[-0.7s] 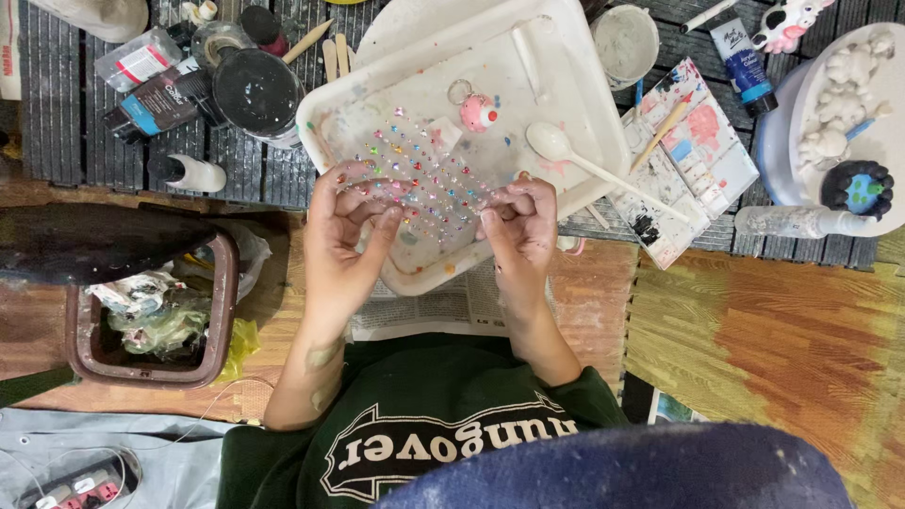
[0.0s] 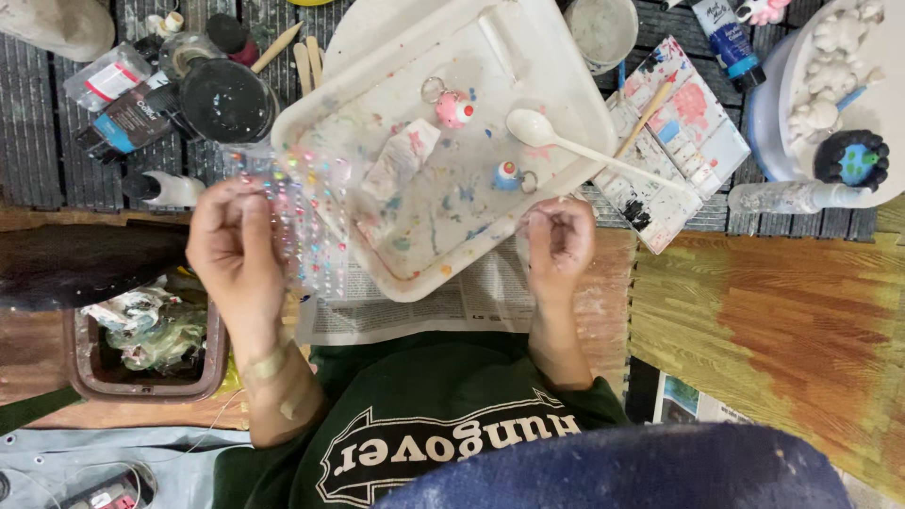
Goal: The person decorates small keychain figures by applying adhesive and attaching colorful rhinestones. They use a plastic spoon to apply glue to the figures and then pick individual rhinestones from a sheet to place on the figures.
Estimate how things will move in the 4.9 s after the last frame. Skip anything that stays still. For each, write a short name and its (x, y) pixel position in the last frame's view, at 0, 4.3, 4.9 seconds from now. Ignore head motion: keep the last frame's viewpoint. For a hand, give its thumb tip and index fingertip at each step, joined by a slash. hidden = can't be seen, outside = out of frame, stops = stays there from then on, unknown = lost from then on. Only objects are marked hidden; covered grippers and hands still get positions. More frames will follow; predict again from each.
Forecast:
clear rhinestone sticker sheet: (300, 219) (265, 136) (265, 136)
crumpled white tissue: (399, 160) (399, 160) (381, 181)
left hand: (257, 198)/(256, 189) (320, 15)/outside (373, 192)/(383, 156)
right hand: (535, 215)/(548, 209) (527, 272)/(532, 264) (521, 272)/(522, 263)

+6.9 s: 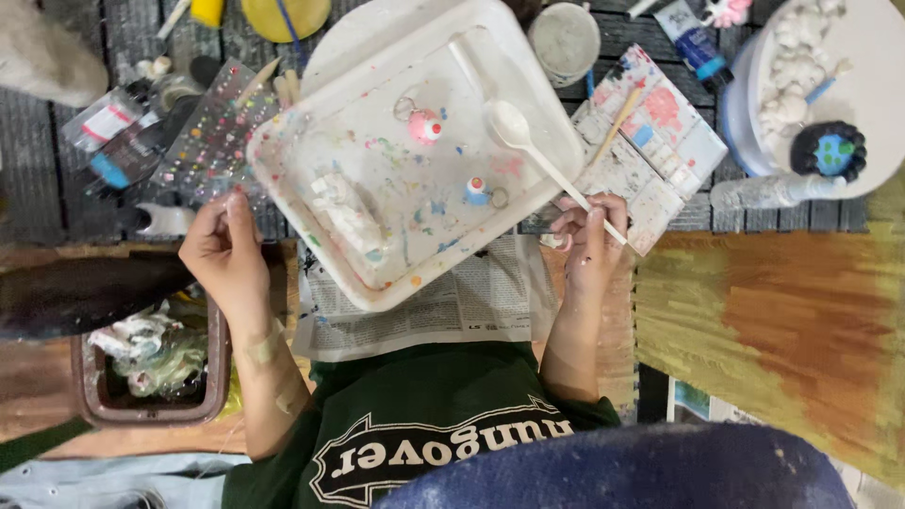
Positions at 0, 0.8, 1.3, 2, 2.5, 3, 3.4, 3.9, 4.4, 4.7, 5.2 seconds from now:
clear rhinestone sticker sheet: (219, 134) (302, 183) (368, 180) (378, 133) (398, 159) (399, 162) (400, 160) (397, 159) (403, 134) (429, 119) (453, 105)
paint-stained white plastic tray: (417, 153) (417, 153) (417, 153) (417, 153) (417, 153) (417, 153) (417, 153) (417, 153) (399, 157) stops
white plastic spoon: (544, 164) (572, 181) stops
left hand: (238, 198)/(248, 196) (285, 218)/(291, 168) (312, 194)/(318, 159) (335, 166)/(316, 142) (375, 205)/(357, 191) (382, 210)/(353, 187) (382, 211)/(353, 190) (377, 209)/(351, 193) (367, 185)/(345, 161) (392, 165)/(374, 141) (417, 148)/(406, 120)
right hand: (599, 208)/(593, 202) (501, 247)/(524, 225) (449, 197)/(482, 160) (443, 127)/(453, 87) (448, 120)/(453, 87) (446, 118)/(452, 87) (444, 120)/(449, 91) (442, 120)/(447, 84) (459, 104)/(471, 52) (483, 92)/(478, 68) (487, 93)/(495, 82)

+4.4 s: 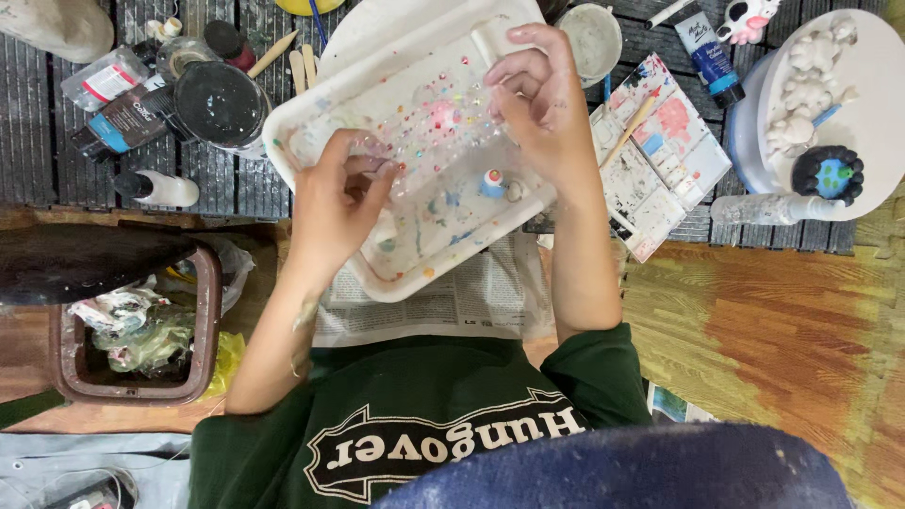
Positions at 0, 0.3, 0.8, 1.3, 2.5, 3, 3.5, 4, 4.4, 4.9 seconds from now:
clear rhinestone sticker sheet: (436, 120) (463, 107) (487, 95) (478, 93) (464, 113) (414, 129) (392, 146) (365, 157) (357, 168) (353, 174)
left hand: (391, 170)/(371, 143) (418, 151)/(402, 125) (445, 136)/(436, 106) (439, 143)/(424, 107) (414, 175)/(406, 143) (380, 198)/(363, 175) (382, 224)/(380, 203) (375, 230)/(374, 211) (365, 223)/(364, 199) (356, 222)/(358, 192)
right hand: (494, 95)/(512, 42) (520, 84)/(516, 59) (521, 85)/(530, 75) (508, 90)/(517, 78) (499, 107)/(508, 93) (471, 150)/(504, 102) (420, 198)/(427, 189) (415, 199)/(419, 182) stops

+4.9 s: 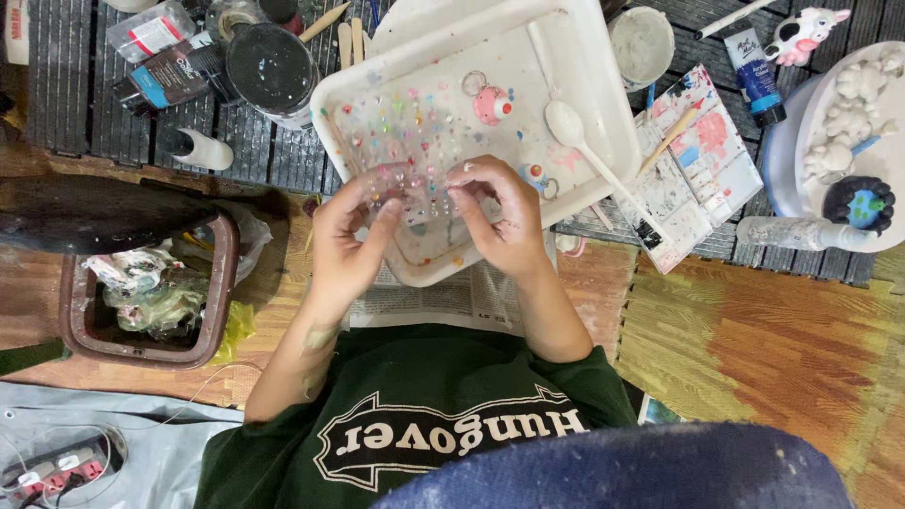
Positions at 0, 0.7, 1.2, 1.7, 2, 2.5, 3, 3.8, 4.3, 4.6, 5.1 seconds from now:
clear rhinestone sticker sheet: (399, 158) (405, 169) (414, 203) (441, 185) (464, 172) (464, 165) (455, 164) (446, 155) (440, 160) (435, 156) (431, 164)
left hand: (396, 206)/(400, 176) (380, 196)/(385, 166) (396, 193)/(406, 167) (423, 188)/(433, 162) (433, 202)/(441, 165) (430, 215)/(435, 183) (439, 214)/(438, 177) (443, 215)/(436, 184) stops
right hand: (454, 191)/(459, 178) (449, 196)/(450, 190) (465, 223)/(466, 211) (486, 210)/(498, 199) (503, 199)/(520, 191) (505, 196)/(521, 182) (472, 208)/(477, 195) (466, 204)/(472, 193) stops

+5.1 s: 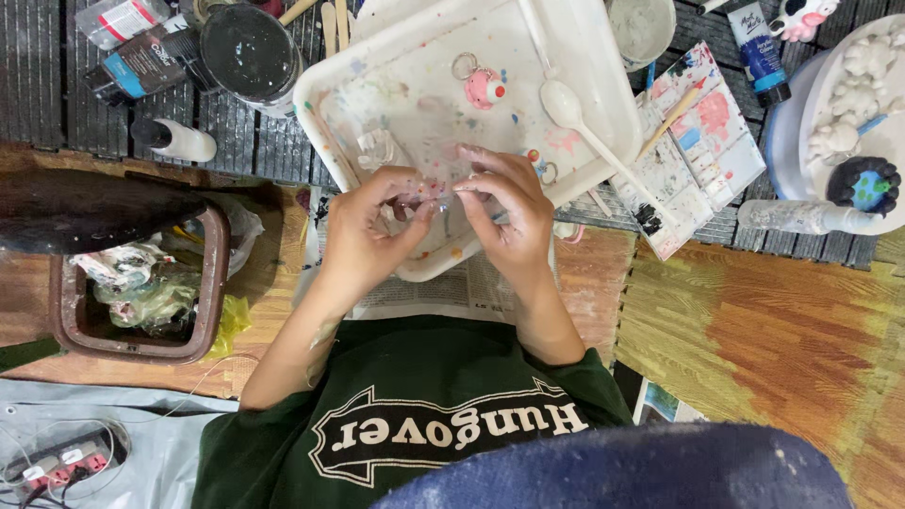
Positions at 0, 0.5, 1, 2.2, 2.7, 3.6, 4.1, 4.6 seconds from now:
clear rhinestone sticker sheet: (419, 156) (420, 129) (438, 137) (451, 172) stops
left hand: (430, 208)/(419, 181) (408, 193)/(388, 162) (411, 197)/(387, 164) (449, 250)/(442, 241) stops
right hand: (458, 191)/(460, 184) (472, 191)/(471, 185) (482, 191)/(484, 185) (512, 89)/(520, 87) (509, 92)/(515, 88) (514, 94)/(516, 85) (512, 100)/(511, 93) (513, 99)/(510, 92)

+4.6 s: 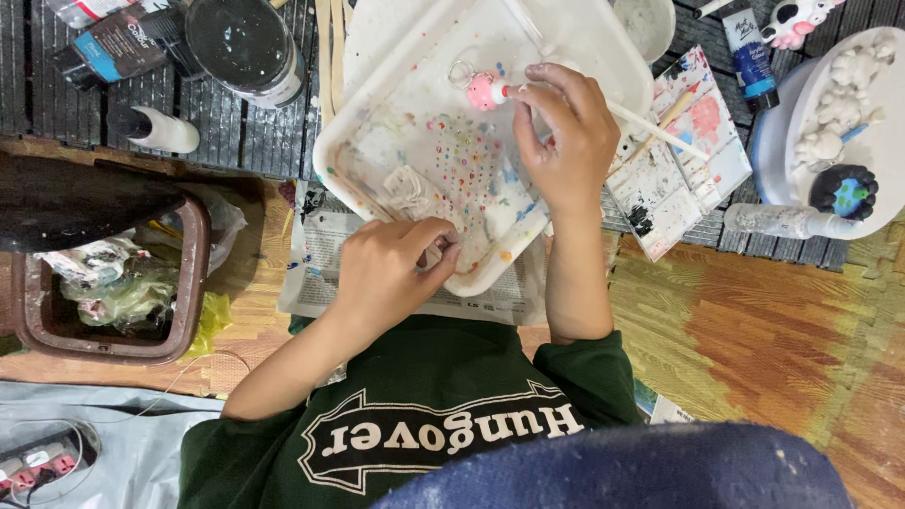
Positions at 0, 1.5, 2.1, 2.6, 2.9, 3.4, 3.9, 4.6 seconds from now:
clear rhinestone sticker sheet: (460, 167) (353, 109) (369, 134) (229, 69) (202, 80) (276, 85) (375, 110) (386, 115)
paint-stained white plastic tray: (482, 126) (458, 120) (471, 123) (481, 116) (502, 121) (507, 119) (515, 121) (515, 121)
left hand: (453, 247)/(448, 238) (364, 184)/(356, 167) (368, 202)/(361, 191) (263, 159)/(259, 157) (229, 156)/(223, 148) (310, 164)/(311, 150) (387, 191)/(383, 174) (394, 197)/(390, 183)
right hand: (520, 99)/(519, 91) (617, 205)/(630, 188) (586, 202)/(597, 196) (545, 197)/(552, 191) (582, 173)/(588, 168) (580, 169)/(590, 168) (555, 133)/(561, 109) (534, 138)/(522, 86)

